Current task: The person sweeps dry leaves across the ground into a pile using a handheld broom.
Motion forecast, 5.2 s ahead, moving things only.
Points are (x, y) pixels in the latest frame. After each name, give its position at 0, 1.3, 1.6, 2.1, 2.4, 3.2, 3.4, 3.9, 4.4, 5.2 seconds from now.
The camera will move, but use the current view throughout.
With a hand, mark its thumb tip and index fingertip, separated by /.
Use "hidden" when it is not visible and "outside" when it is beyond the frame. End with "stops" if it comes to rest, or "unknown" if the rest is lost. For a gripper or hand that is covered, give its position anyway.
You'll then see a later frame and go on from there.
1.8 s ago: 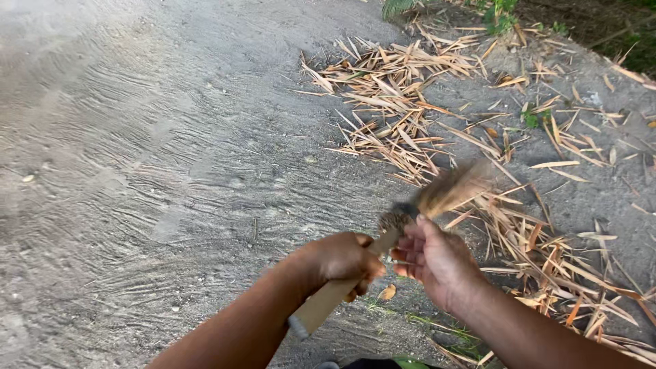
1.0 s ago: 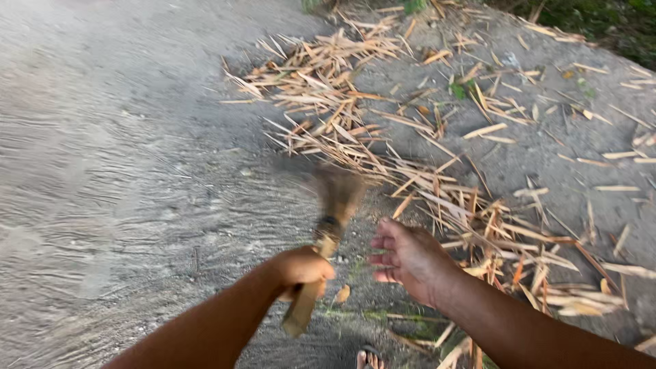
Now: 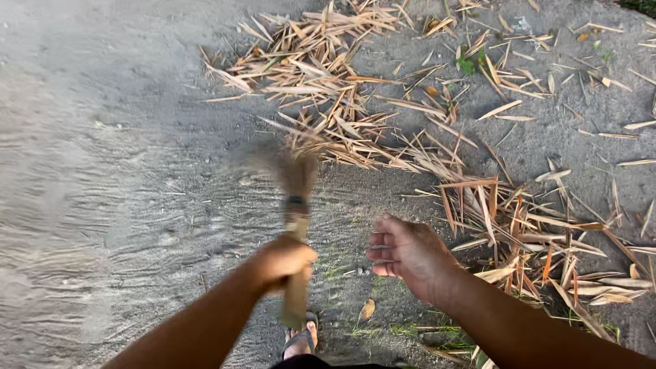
stick broom with wooden handle: (296, 213) (374, 186) (320, 166) (283, 143) (286, 96) (243, 33) (254, 26) (213, 14) (159, 6) (311, 16)
pile of dry leaves: (328, 108) (353, 73) (385, 70) (308, 64) (302, 45) (323, 56) (323, 56) (323, 56) (283, 24) (356, 27)
left hand: (314, 261)/(310, 255) (357, 226)/(359, 226) (313, 223)/(311, 215) (290, 171)/(287, 173) (281, 134)/(294, 139) (268, 51)/(267, 63) (279, 46)/(278, 58) (250, 74)/(250, 78) (196, 26)/(201, 33) (324, 55)/(324, 64)
right hand: (381, 220)/(373, 235) (398, 190)/(386, 207) (426, 199)/(412, 217) (331, 156)/(325, 175) (285, 105)/(281, 133) (283, 30)/(275, 64) (292, 20)/(286, 51) (232, 31)/(231, 49) (180, 21)/(179, 24) (282, 39)/(279, 45)

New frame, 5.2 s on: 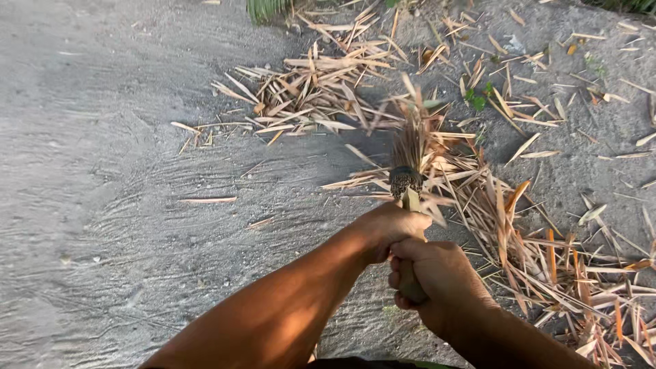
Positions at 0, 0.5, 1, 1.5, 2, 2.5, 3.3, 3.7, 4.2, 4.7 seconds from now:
stick broom with wooden handle: (406, 184) (281, 232) (410, 228) (335, 201) (410, 215) (351, 239) (451, 170) (195, 146) (260, 177) (131, 119)
pile of dry leaves: (430, 154) (464, 167) (445, 162) (454, 160) (451, 163) (451, 156) (451, 156) (451, 156) (368, 98) (348, 88)
left hand: (424, 225)/(422, 232) (337, 247)/(330, 255) (454, 271)/(438, 283) (385, 245)/(372, 240) (433, 256)/(423, 254) (422, 261)/(425, 282) (458, 203)/(447, 219) (228, 166)/(226, 177) (263, 217)/(267, 211) (161, 158)/(163, 163)
right hand: (393, 248)/(392, 258) (348, 293)/(354, 307) (450, 306)/(446, 326) (384, 280)/(389, 297) (419, 287)/(418, 304) (460, 313)/(455, 325) (481, 301)/(457, 299) (355, 244)/(356, 239) (271, 166)/(274, 170) (265, 154)/(270, 158)

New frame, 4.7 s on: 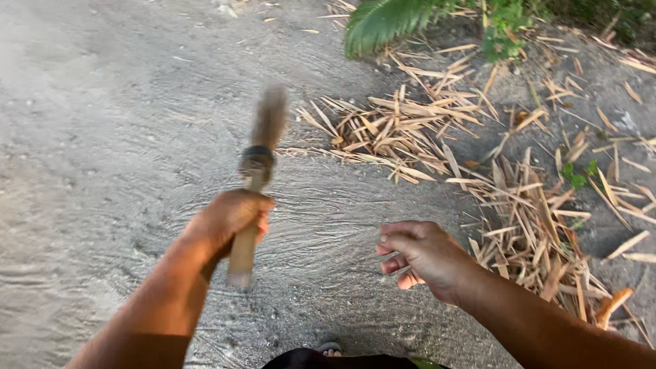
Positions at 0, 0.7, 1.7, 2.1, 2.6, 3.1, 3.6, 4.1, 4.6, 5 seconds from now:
stick broom with wooden handle: (256, 167) (475, 213) (456, 176) (387, 114) (355, 136) (407, 122) (333, 107) (504, 131) (431, 85) (385, 127)
pile of dry leaves: (492, 190) (614, 198) (558, 169) (529, 142) (529, 142) (510, 108) (538, 125) (584, 131) (571, 134) (571, 134)
left hand: (273, 210)/(271, 212) (462, 250)/(453, 250) (444, 213)/(436, 210) (368, 156)/(359, 159) (362, 168)/(354, 166) (387, 165)/(381, 167) (343, 130)/(340, 134) (488, 159)/(477, 162) (420, 118)/(407, 129) (388, 163)/(380, 161)
right hand: (381, 236)/(378, 234) (523, 258)/(508, 260) (492, 215)/(481, 222) (451, 159)/(442, 168) (451, 153)/(443, 158) (451, 119)/(442, 122) (475, 151)/(465, 161) (522, 140)/(510, 146) (544, 137)/(528, 138) (502, 146)/(491, 153)

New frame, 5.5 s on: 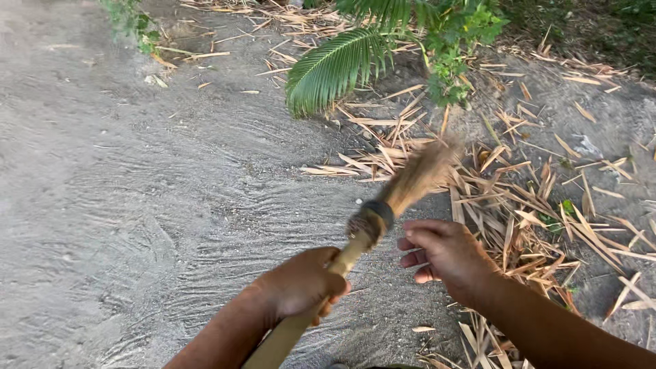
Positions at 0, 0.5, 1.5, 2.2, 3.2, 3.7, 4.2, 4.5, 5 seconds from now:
stick broom with wooden handle: (369, 223) (315, 204) (401, 184) (480, 176) (408, 119) (409, 137) (405, 137) (455, 175) (506, 132)
pile of dry leaves: (487, 205) (511, 227) (511, 227) (602, 224) (534, 151) (523, 185) (533, 160) (559, 171) (620, 182)
left hand: (345, 290)/(345, 276) (330, 237)/(322, 234) (412, 217)/(406, 219) (459, 222)/(454, 219) (390, 153)/(389, 154) (402, 156)/(398, 156) (402, 172)/(399, 174) (456, 203)/(451, 205) (502, 155)/(495, 158)
right hand: (411, 231)/(401, 229) (419, 251)/(413, 253) (524, 266)/(512, 275) (598, 238)/(574, 236) (454, 163)/(447, 181) (455, 200)/(449, 206) (463, 183)/(455, 196) (499, 204)/(492, 205) (594, 225)/(580, 225)

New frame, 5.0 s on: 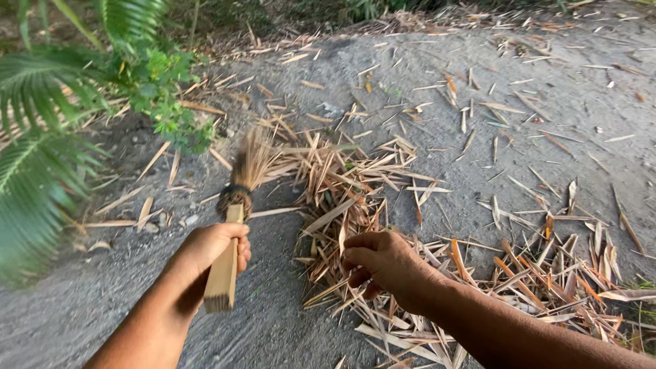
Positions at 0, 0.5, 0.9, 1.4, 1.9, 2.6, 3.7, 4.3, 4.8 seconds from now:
stick broom with wooden handle: (235, 204) (278, 119) (308, 140) (351, 207) (418, 211) (381, 294) (266, 302) (267, 181) outside
pile of dry leaves: (338, 200) (313, 181) (313, 181) (336, 177) (324, 185) (324, 185) (283, 185) (263, 128) (254, 168)
left hand: (248, 228)/(246, 233) (290, 152)/(290, 155) (333, 176)/(333, 194) (379, 219)/(376, 235) (430, 242)/(420, 245) (397, 334)/(380, 343) (269, 333)/(262, 337) (278, 223)/(267, 227) outside
right hand: (348, 255)/(344, 247) (311, 209)/(307, 219) (308, 194)/(301, 208) (373, 307)/(379, 315) (342, 283)/(347, 294) (270, 366)/outside (203, 304)/(185, 308) (199, 197)/(189, 201) (95, 355)/(80, 361)

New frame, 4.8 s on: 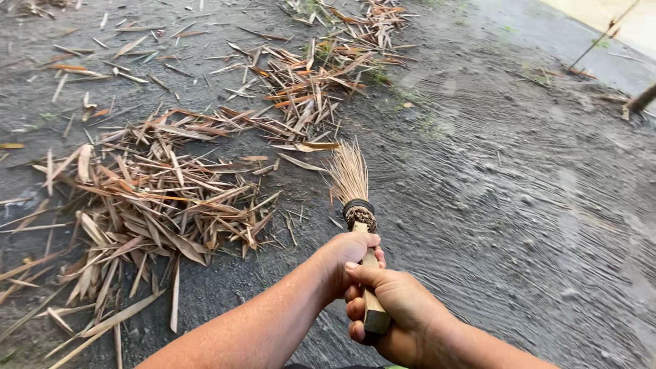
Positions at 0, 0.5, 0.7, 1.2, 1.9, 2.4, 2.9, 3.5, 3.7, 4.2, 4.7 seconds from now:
stick broom with wooden handle: (360, 217) (368, 276) (251, 300) (138, 272) (45, 317) (266, 256) (300, 217) (304, 200) (220, 178) (321, 158) (274, 145)
pile of dry leaves: (164, 190) (164, 190) (117, 215) (49, 239) (38, 236) (134, 183) (134, 183) (134, 183) (99, 151) (97, 131) (123, 131)
left hand: (378, 235)/(377, 243) (381, 290)/(380, 296) (278, 310)/(275, 315) (194, 279)/(193, 287) (131, 285)/(130, 288) (290, 252)/(294, 258) (328, 229)/(329, 233) (320, 222)/(321, 228) (257, 194)/(261, 200) (345, 180)/(347, 187) (303, 163)/(306, 166)
right hand: (349, 266)/(352, 281) (332, 328)/(336, 340) outside outside outside (249, 323)/(257, 332) (336, 308)/(332, 312) (287, 240)/(290, 244) (243, 217)/(248, 221) (314, 198)/(318, 203) (288, 173)/(292, 176)

